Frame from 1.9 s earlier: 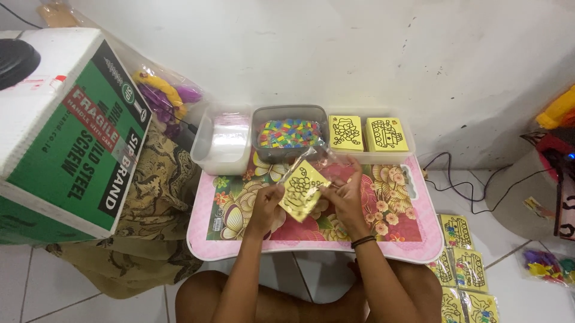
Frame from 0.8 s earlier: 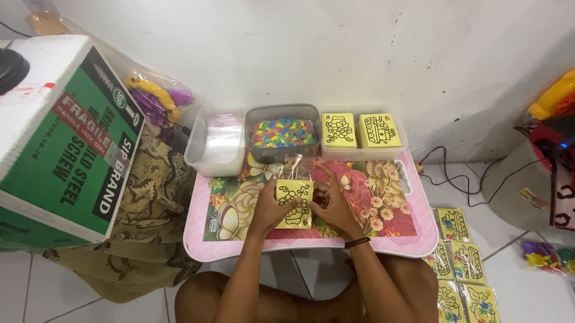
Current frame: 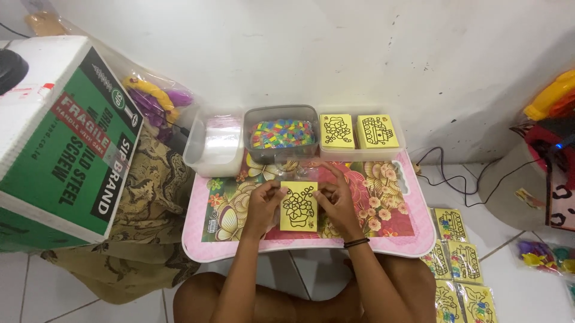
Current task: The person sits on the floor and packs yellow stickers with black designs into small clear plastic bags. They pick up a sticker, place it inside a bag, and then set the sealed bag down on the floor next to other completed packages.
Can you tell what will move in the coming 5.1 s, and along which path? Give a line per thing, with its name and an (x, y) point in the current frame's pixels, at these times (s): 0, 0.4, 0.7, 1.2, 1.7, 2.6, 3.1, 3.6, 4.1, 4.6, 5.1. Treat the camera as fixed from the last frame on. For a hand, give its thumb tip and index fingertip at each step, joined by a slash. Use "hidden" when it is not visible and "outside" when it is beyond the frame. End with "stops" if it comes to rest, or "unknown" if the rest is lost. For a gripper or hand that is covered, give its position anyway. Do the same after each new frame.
yellow sticker card in clear plastic bag: (298, 205) (297, 203) (296, 205) (298, 205) (300, 208) (303, 211) (303, 211) (306, 197) (303, 198) (298, 192) (297, 191)
left hand: (285, 188)/(286, 187) (292, 194)/(292, 189) (292, 196)/(291, 189) (294, 196)/(292, 186) (286, 190)/(289, 193) (284, 190)/(286, 189) (285, 190)/(290, 188) (296, 206)/(295, 187) (297, 204)/(296, 192) (294, 200)/(290, 186) (300, 197)/(292, 201)
right hand: (316, 193)/(325, 162) (313, 194)/(324, 166) (311, 196)/(320, 169) (313, 197)/(321, 169) (313, 197)/(320, 169) (314, 192)/(316, 191) (318, 188)/(317, 190) (326, 180)/(324, 183) (324, 182)/(324, 183) (313, 199)/(320, 164) (305, 205)/(310, 164)

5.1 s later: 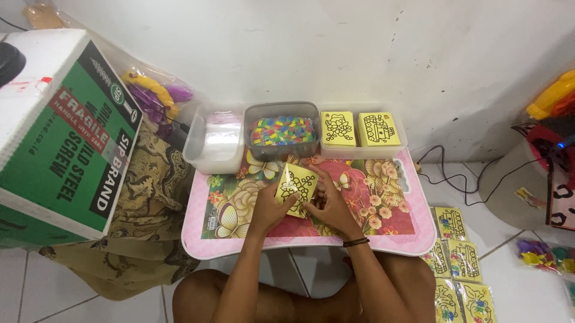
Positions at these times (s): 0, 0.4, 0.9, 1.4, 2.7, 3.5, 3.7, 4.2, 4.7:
yellow sticker card in clear plastic bag: (296, 189) (298, 190) (301, 194) (301, 199) (300, 195) (302, 208) (304, 206) (301, 200) (298, 196)
left hand: (299, 195)/(292, 199) (302, 194)/(289, 203) (283, 182)/(284, 185) (284, 185)/(283, 185) (289, 187)/(288, 189) (296, 203)/(297, 203) (298, 201)/(295, 203) (296, 201)/(293, 194) (294, 195)/(290, 190)
right hand: (305, 203)/(310, 162) (302, 204)/(307, 163) (313, 196)/(315, 176) (317, 186)/(315, 193) (318, 184)/(327, 162) (318, 185)/(351, 154) (333, 169)/(366, 147) (284, 131)/(281, 128) (277, 140)/(270, 131)

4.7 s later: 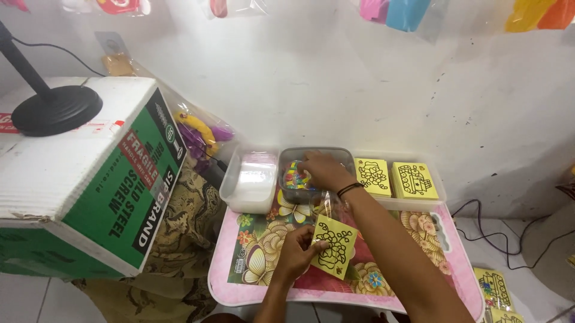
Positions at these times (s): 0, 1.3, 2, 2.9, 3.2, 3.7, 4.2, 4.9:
yellow sticker card in clear plastic bag: (332, 246) (339, 264) (337, 262) (334, 267) (334, 257) (335, 254) (338, 256) (328, 226)
small packet of multicolored pieces: (301, 172) (366, 228) (343, 241) (339, 255) (338, 246) (334, 246) (325, 252) (320, 225)
left hand: (328, 245)/(324, 239) (334, 256)/(336, 251) (334, 250)/(335, 241) (333, 255)/(333, 249) (331, 242)/(334, 235) (331, 248)/(326, 255) (333, 248)/(326, 260) (326, 239)/(307, 229)
right hand: (310, 185)/(304, 176) (374, 219)/(376, 208) (350, 239)/(355, 226) (349, 256)/(346, 247) (352, 246)/(354, 241) (352, 254)/(350, 245) (348, 254)/(352, 245) (347, 249)/(342, 237)

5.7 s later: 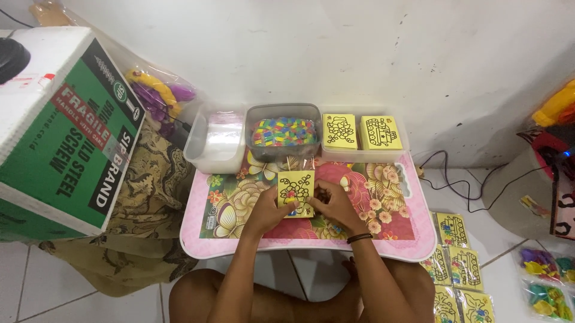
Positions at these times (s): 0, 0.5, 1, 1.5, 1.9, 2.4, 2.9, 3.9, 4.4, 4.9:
yellow sticker card in clear plastic bag: (296, 194) (299, 199) (303, 208) (304, 209) (307, 210) (308, 209) stops
small packet of multicolored pieces: (290, 198) (295, 209) (297, 218) (298, 218) (303, 218) (303, 218) (305, 216) stops
left hand: (296, 204)/(293, 197) (283, 186)/(283, 184) (288, 191)/(283, 177) (290, 193)/(290, 182) (286, 188)/(291, 188) (285, 188)/(289, 192) stops
right hand: (307, 199)/(310, 197) (317, 192)/(316, 183) (315, 193)/(313, 172) (318, 189)/(314, 186) (319, 187)/(316, 188) (318, 185)/(318, 189) (321, 182)/(321, 188) stops

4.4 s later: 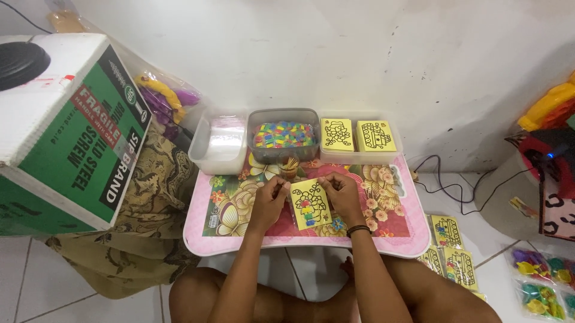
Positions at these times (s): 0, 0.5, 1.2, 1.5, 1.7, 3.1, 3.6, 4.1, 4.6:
yellow sticker card in clear plastic bag: (311, 205) (311, 204) (311, 201) (311, 201) (311, 200) (312, 197) (332, 190) (492, 229) (521, 297)
small packet of multicolored pieces: (308, 213) (308, 213) (307, 210) (308, 210) (309, 209) (307, 205) (329, 198) (482, 236) (510, 301)
left hand: (287, 182)/(290, 191) (286, 184)/(290, 191) (287, 186)/(289, 192) (287, 185)/(291, 191) (287, 185)/(291, 191) (286, 184)/(291, 192) (283, 186)/(287, 192) (280, 186)/(281, 189) (268, 186)/(267, 190)
right hand: (319, 179)/(320, 185) (320, 178)/(321, 185) (321, 177)/(322, 185) (321, 177)/(322, 185) (321, 177)/(322, 185) (324, 179)/(324, 181) (349, 173)/(347, 180) (523, 221)/(517, 224) (548, 292)/(544, 298)

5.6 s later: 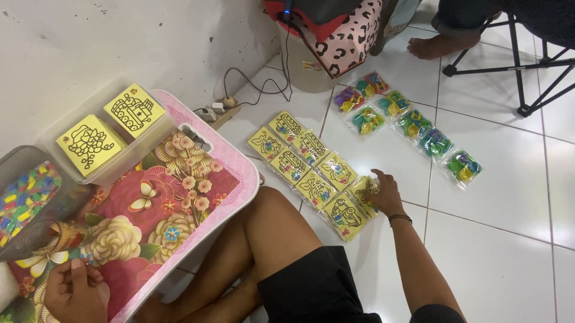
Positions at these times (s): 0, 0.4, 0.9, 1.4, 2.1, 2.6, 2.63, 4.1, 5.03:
right hand: (364, 196)/(372, 171) (351, 202)/(359, 174) (356, 199)/(359, 181) (354, 203)/(358, 180) (361, 196)/(360, 181) (359, 194)/(359, 181) (360, 194)/(359, 181) (354, 199)/(353, 183) (351, 196)/(353, 182)

